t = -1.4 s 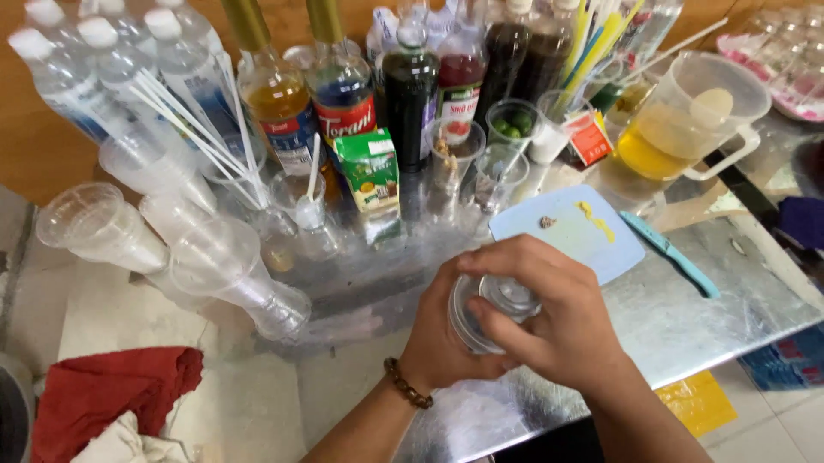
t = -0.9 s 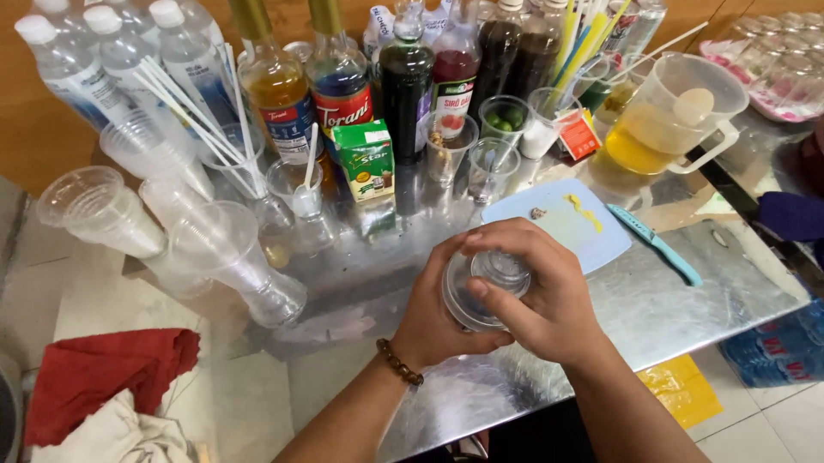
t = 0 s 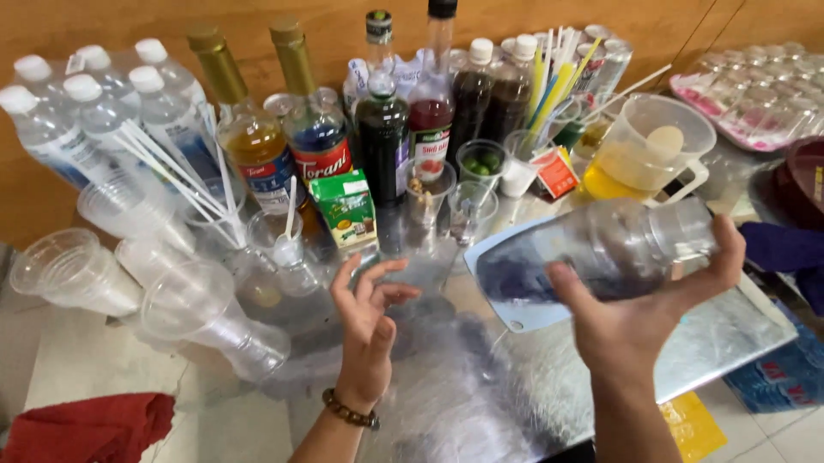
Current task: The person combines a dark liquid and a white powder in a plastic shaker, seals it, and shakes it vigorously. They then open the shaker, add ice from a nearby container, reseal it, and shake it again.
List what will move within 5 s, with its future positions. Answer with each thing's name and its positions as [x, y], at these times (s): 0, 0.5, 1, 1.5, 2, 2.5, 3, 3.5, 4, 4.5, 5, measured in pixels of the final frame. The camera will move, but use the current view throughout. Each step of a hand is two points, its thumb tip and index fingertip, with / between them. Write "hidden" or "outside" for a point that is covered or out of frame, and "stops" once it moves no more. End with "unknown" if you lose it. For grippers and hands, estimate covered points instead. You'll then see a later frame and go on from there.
clear plastic cocktail shaker: [592, 255] [581, 263] [579, 254] [560, 258] [541, 261] [529, 261] [574, 251] [585, 231] [503, 273] [518, 262] [501, 283]
left hand: [389, 322]/[363, 257] [416, 320]/[383, 263] [424, 318]/[391, 266] [420, 312]/[397, 266] [414, 311]/[400, 271] [408, 328]/[385, 282] [411, 384]/[360, 343] [495, 402]/[400, 344] [483, 391]/[389, 334] [460, 406]/[337, 368] [470, 427]/[340, 376]
right hand: [576, 259]/[713, 218] [577, 259]/[708, 231] [593, 258]/[699, 242] [578, 262]/[651, 237] [562, 261]/[636, 228] [584, 254]/[638, 238] [585, 250]/[626, 256] [627, 240]/[640, 245] [555, 259]/[591, 242] [552, 274]/[593, 258] [551, 277]/[590, 265]

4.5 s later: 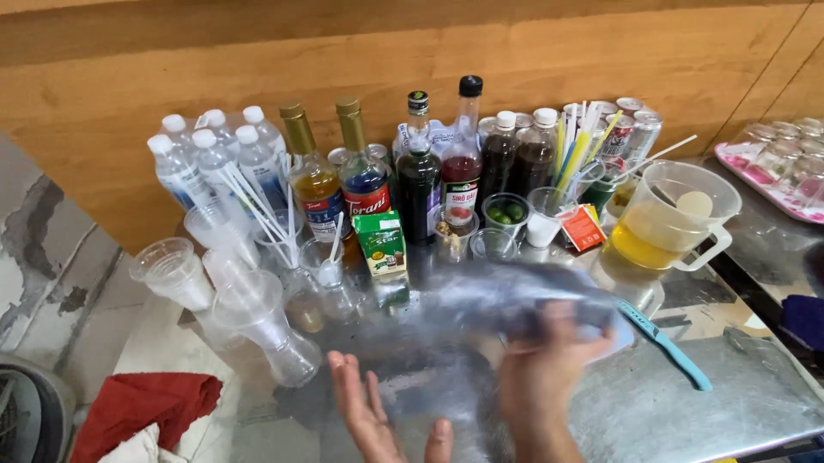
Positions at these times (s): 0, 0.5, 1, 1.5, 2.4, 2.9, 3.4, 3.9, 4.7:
clear plastic cocktail shaker: [518, 302] [500, 319] [504, 312] [525, 312] [477, 341] [539, 301] [460, 347] [461, 310] [498, 358]
left hand: [441, 415]/[344, 368] [443, 430]/[345, 373] [443, 423]/[363, 368] [444, 420]/[365, 370] [399, 397]/[373, 366] [375, 395]/[359, 368] [390, 374]/[370, 351] [435, 336]/[433, 304] [449, 403]/[392, 337]
right hand: [543, 314]/[591, 306] [542, 317]/[586, 312] [544, 316]/[576, 310] [567, 314]/[565, 298] [526, 314]/[556, 295] [562, 302]/[586, 310] [509, 337]/[530, 309] [481, 323]/[540, 291] [567, 362]/[555, 306]

